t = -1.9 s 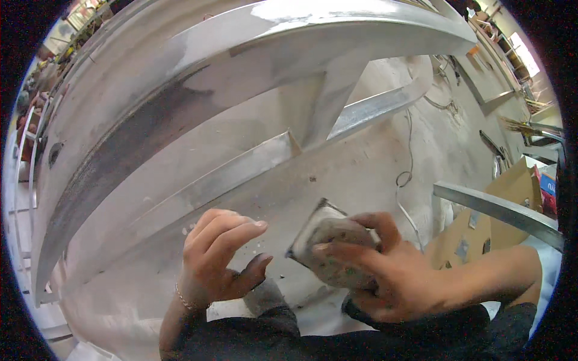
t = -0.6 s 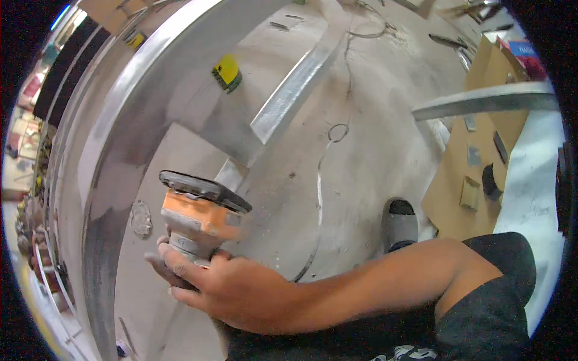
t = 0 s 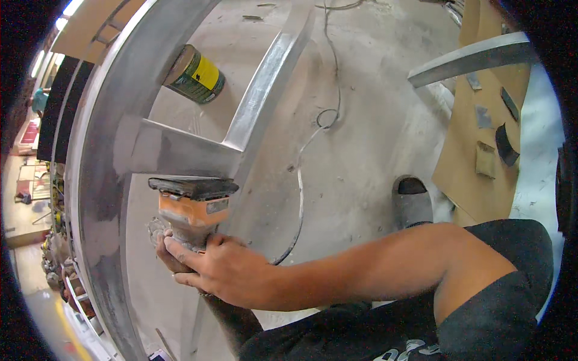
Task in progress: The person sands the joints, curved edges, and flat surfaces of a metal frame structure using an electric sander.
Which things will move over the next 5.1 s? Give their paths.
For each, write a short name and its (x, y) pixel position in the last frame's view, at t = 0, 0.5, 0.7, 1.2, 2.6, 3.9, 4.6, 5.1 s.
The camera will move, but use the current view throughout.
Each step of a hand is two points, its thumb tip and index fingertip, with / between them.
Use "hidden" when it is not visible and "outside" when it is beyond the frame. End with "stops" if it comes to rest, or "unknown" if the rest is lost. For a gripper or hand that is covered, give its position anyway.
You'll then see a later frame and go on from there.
orange and gray corded electric sander: (192, 210) (193, 210) (194, 210) (193, 205) (192, 201) (185, 195) (189, 199) (193, 202)
left hand: (168, 251)/(161, 232) (164, 239)/(159, 222) (163, 236)/(158, 220) (160, 230)/(156, 216) (158, 222)/(156, 211) (159, 218)/(158, 209) (163, 228)/(163, 219) (159, 222)/(160, 214)
right hand: (194, 284)/(182, 266) (184, 279)/(162, 244) (180, 276)/(166, 233) (193, 269)/(172, 259) (188, 264)/(184, 260) (188, 263)/(173, 261) (190, 273)/(183, 262) (188, 261)/(179, 254)

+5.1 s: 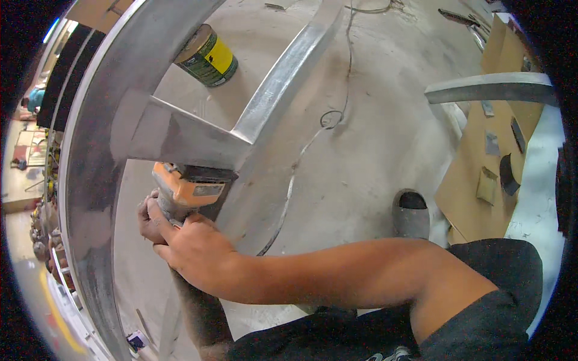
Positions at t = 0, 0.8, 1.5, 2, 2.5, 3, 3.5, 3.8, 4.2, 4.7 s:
orange and gray corded electric sander: (190, 190) (197, 185) (198, 183) (194, 183) (192, 191) (187, 188) (165, 238) (167, 233) (177, 206) (205, 181)
left hand: (152, 206)/(154, 198) (164, 203)/(166, 195) (176, 192)/(179, 187) (188, 185)/(177, 182) (188, 185)/(178, 181) (188, 187)/(176, 183) (155, 266)/(147, 259) (150, 257)/(145, 250) (156, 228)/(158, 218) (173, 204)/(180, 192)
right hand: (179, 251)/(170, 243) (185, 263)/(175, 254) (200, 248)/(170, 248) (219, 238)/(169, 243) (221, 241)/(169, 249) (218, 240)/(171, 246) (191, 308)/(171, 305) (195, 302)/(177, 299) (199, 279)/(179, 273) (209, 260)/(187, 260)

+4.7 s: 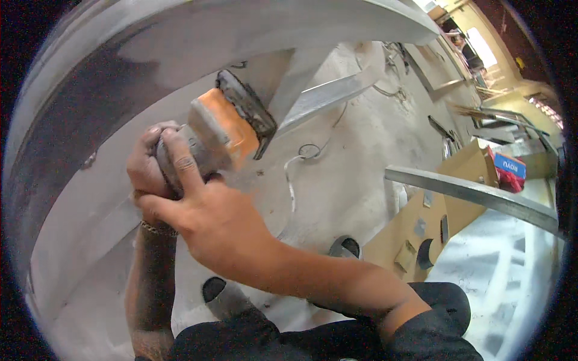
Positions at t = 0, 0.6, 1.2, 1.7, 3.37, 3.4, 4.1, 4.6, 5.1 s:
orange and gray corded electric sander: (217, 131) (212, 133) (208, 201) (470, 237) hidden hidden hidden hidden hidden
left hand: (156, 135)/(169, 129) (159, 133)/(159, 127) (151, 248)/(156, 232) (494, 299)/(468, 271) unknown
right hand: (180, 214)/(153, 202) (172, 211)/(156, 195) (216, 279)/(140, 248) (461, 329)/(482, 252) unknown

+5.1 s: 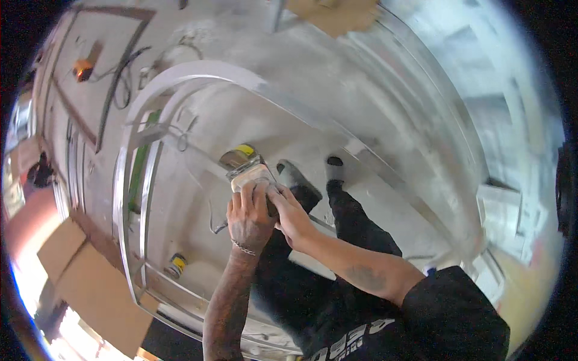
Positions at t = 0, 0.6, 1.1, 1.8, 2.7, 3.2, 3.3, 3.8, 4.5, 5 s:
orange and gray corded electric sander: (253, 180) (253, 184) (251, 177) (309, 149) (311, 133) (319, 137) (319, 138) (312, 135) stops
left hand: (269, 202)/(262, 186) (255, 201)/(254, 178) (243, 208)/(247, 187) (291, 153)/(294, 148) (291, 137)/(294, 132) (300, 142)/(303, 134) (300, 141)/(303, 135) (294, 139)/(298, 132) stops
right hand: (272, 190)/(265, 186) (253, 188)/(265, 185) (257, 192)/(270, 191) (314, 157)/(310, 149) (307, 137)/(305, 131) (316, 138)/(313, 134) (314, 141)/(311, 135) (309, 135)/(306, 130) stops

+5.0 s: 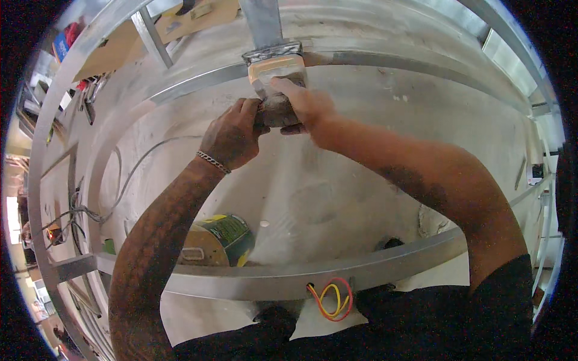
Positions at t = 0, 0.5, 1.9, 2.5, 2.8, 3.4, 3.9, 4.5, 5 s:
left hand: (264, 127)/(259, 110) (275, 134)/(264, 118) (262, 122)/(264, 104) (260, 120)/(263, 100) (265, 123)/(264, 104) (237, 119)/(246, 98) (232, 120)/(243, 100) (229, 120)/(241, 97) (250, 122)/(260, 99)
right hand: (268, 82)/(270, 95) (270, 84)/(277, 102) (279, 77)/(278, 91) (273, 81)/(277, 90) (277, 81)/(276, 92) (267, 77)/(264, 90) (268, 80)/(262, 96) (268, 79)/(262, 93) (285, 78)/(278, 92)

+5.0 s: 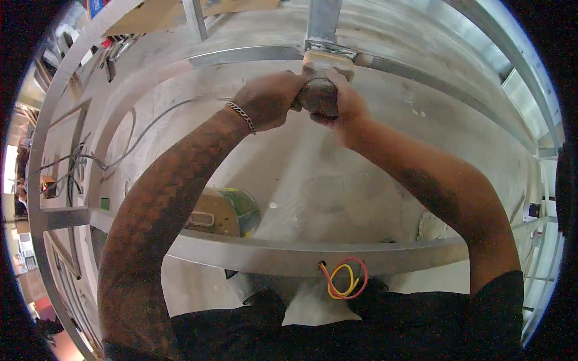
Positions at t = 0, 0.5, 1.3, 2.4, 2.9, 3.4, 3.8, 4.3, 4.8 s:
left hand: (287, 101)/(302, 82) (289, 99)/(305, 79) (288, 96)/(302, 76) (288, 97)/(299, 78) (288, 99)/(303, 79) (290, 103)/(301, 86) (293, 107)/(298, 88) (293, 108)/(297, 86) (287, 106)/(291, 85)
right hand: (329, 69)/(317, 81) (332, 70)/(318, 78) (331, 65)/(319, 77) (329, 66)/(318, 79) (332, 67)/(320, 79) (328, 73)/(318, 82) (323, 72)/(316, 84) (322, 71)/(315, 84) (312, 69)/(309, 81)

